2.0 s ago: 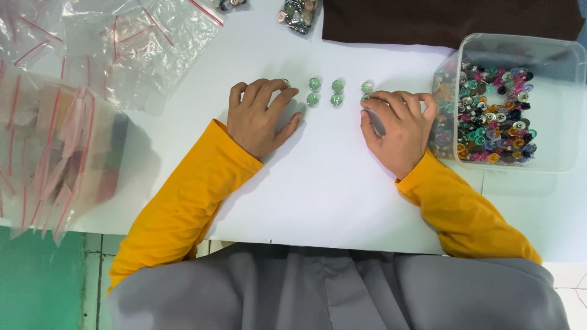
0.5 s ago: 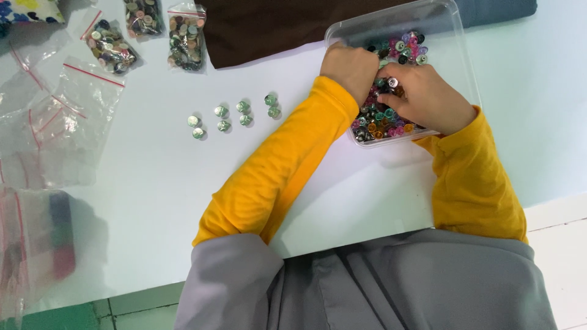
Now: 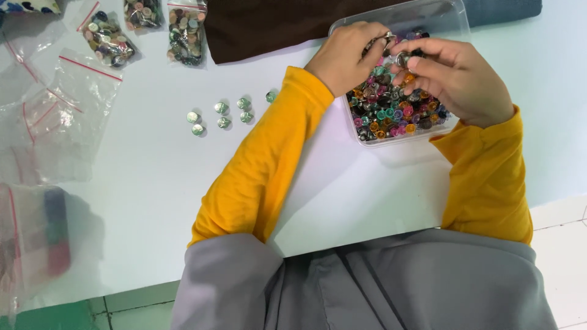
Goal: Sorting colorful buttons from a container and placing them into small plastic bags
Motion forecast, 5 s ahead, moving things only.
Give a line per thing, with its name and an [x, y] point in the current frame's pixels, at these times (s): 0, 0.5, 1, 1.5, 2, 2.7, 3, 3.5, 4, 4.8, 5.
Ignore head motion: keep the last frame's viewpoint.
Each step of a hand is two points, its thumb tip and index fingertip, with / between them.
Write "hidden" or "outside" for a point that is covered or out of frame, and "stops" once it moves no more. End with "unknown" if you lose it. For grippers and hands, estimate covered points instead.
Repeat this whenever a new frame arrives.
left hand: [381, 40]/[384, 46] [376, 37]/[380, 47] [379, 40]/[380, 53] [383, 75]/[383, 68] [380, 95]/[383, 79] [393, 61]/[397, 51] [356, 77]/[359, 71] [177, 134]/[164, 134] [170, 145]/[164, 141] [168, 145]/[151, 138] [108, 135]/[90, 130]
right hand: [409, 63]/[391, 51] [415, 54]/[399, 47] [404, 64]/[408, 46] [399, 55]/[400, 53] [425, 51]/[429, 51] [424, 44]/[415, 42] [398, 60]/[393, 51] [265, 164]/[259, 172] [162, 121]/[164, 125] [149, 119]/[149, 119] [117, 130]/[106, 126]

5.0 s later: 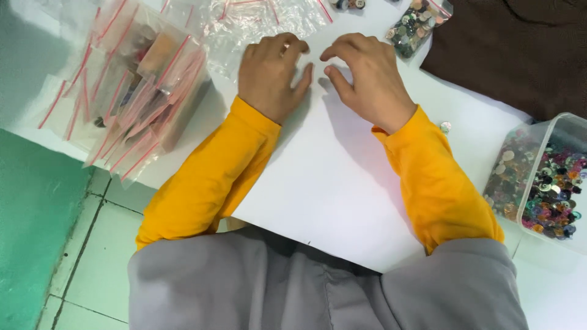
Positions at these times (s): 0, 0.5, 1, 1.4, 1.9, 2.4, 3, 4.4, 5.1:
small clear zip bag with red seal: hidden hidden [277, 25] [338, 69] [360, 80] [335, 97] [316, 82] [320, 91] [378, 86]
left hand: [310, 65]/[304, 51] [255, 44]/[256, 34] [280, 37]/[271, 23] [309, 67]/[316, 68] [321, 66]/[318, 52] [356, 119]/[356, 69] [338, 103]/[334, 51] [321, 85]/[343, 63] [386, 81]/[409, 64]
right hand: [329, 68]/[323, 59] [265, 45]/[258, 9] [296, 37]/[276, 21] [379, 57]/[367, 60] [401, 64]/[408, 70] [359, 79]/[363, 86] [351, 100]/[343, 82] [371, 91]/[372, 86] [429, 83]/[431, 69]

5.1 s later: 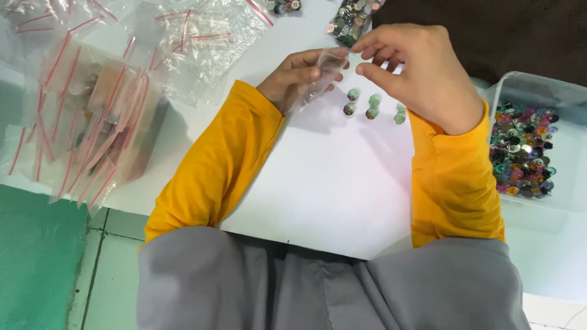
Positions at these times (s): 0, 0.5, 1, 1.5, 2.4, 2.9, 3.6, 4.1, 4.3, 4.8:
small clear zip bag with red seal: [318, 78] [307, 76] [315, 90] [314, 83] [312, 77] [333, 108] [318, 87] [348, 70] stops
left hand: [321, 73]/[345, 52] [303, 69]/[328, 46] [319, 98]/[340, 70] [312, 79]/[335, 58] [306, 68]/[328, 44] [332, 116]/[357, 86] [296, 57]/[338, 57] [337, 87]/[339, 67] [335, 85]/[336, 75] [337, 85]/[336, 75]
right hand: [357, 67]/[355, 54] [346, 104]/[341, 103] [337, 80]/[328, 73] [376, 102]/[364, 105] [408, 115]/[403, 101] [363, 86]/[368, 80] [338, 91]/[333, 75] [350, 81]/[354, 75] [357, 79]/[351, 70] [356, 75]/[352, 75]

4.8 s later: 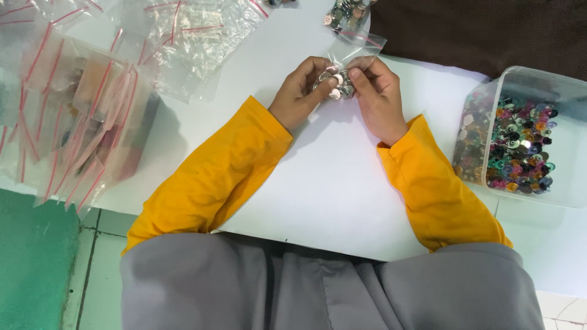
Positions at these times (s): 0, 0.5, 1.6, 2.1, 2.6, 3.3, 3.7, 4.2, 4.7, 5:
small clear zip bag with red seal: [347, 68] [337, 69] [340, 72] [353, 74] [346, 79] [334, 93] [333, 94] [332, 97] [330, 106] [330, 106]
left hand: [333, 81]/[332, 71] [342, 101]/[335, 76] [338, 94]/[332, 75] [336, 88]/[337, 73] [334, 81]/[332, 74] [326, 68]/[323, 72] [324, 69]/[311, 78] [330, 75]/[326, 72] [335, 79]/[328, 83] [335, 78]/[328, 84]
right hand: [353, 70]/[349, 71] [345, 83]/[345, 74] [347, 81]/[347, 77] [352, 82]/[353, 79] [347, 83]/[353, 65] [353, 74]/[354, 74] [354, 65]/[360, 76] [349, 69]/[357, 79] [342, 75]/[349, 85] [342, 76]/[348, 85]

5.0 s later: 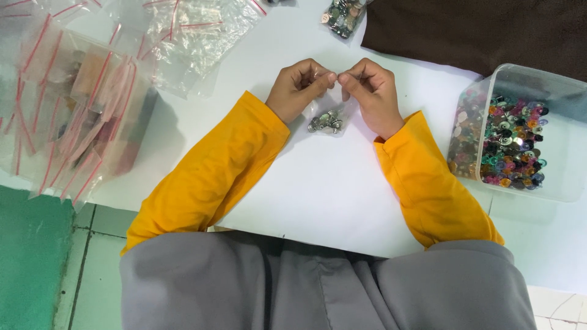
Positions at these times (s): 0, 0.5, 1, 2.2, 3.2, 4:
small clear zip bag with red seal: [328, 105] [313, 105] [270, 131] [68, 69] hidden hidden
left hand: [333, 78]/[327, 84] [308, 81]/[295, 92] [251, 139]/[251, 137] [90, 161]/[30, 119] [109, 89]/[103, 87] [226, 151]/[216, 132]
right hand: [340, 76]/[346, 85] [320, 100]/[317, 77] [277, 143]/[273, 138] [76, 57]/[56, 56] [126, 50]/[120, 45] [175, 79]/[175, 74]

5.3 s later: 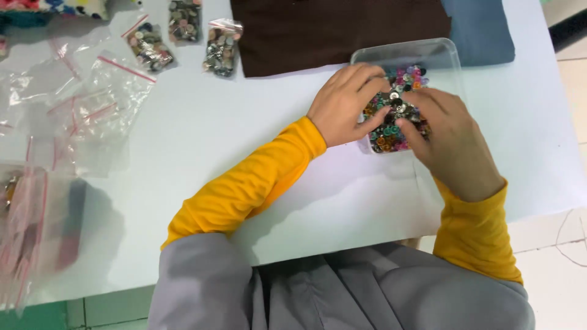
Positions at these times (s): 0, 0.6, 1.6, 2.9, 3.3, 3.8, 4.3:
left hand: [388, 106]/[387, 89] [382, 115]/[391, 77] [390, 132]/[406, 82] [375, 107]/[388, 101] [384, 100]/[391, 87] [404, 79]/[405, 76] [353, 86]/[355, 66]
right hand: [400, 121]/[405, 94] [401, 131]/[406, 84] [397, 128]/[409, 85] [410, 101]/[407, 94] [424, 83]/[419, 76] [418, 89]/[416, 83] [387, 134]/[393, 134]

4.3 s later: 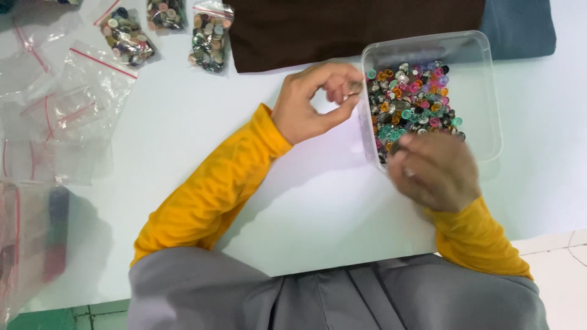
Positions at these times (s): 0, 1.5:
dark round button: [354, 88] [252, 121]
dark round button: [396, 148] [277, 117]
left hand: [356, 99]/[359, 77] [252, 127]/[252, 116]
right hand: [394, 154]/[402, 158] [280, 120]/[280, 120]

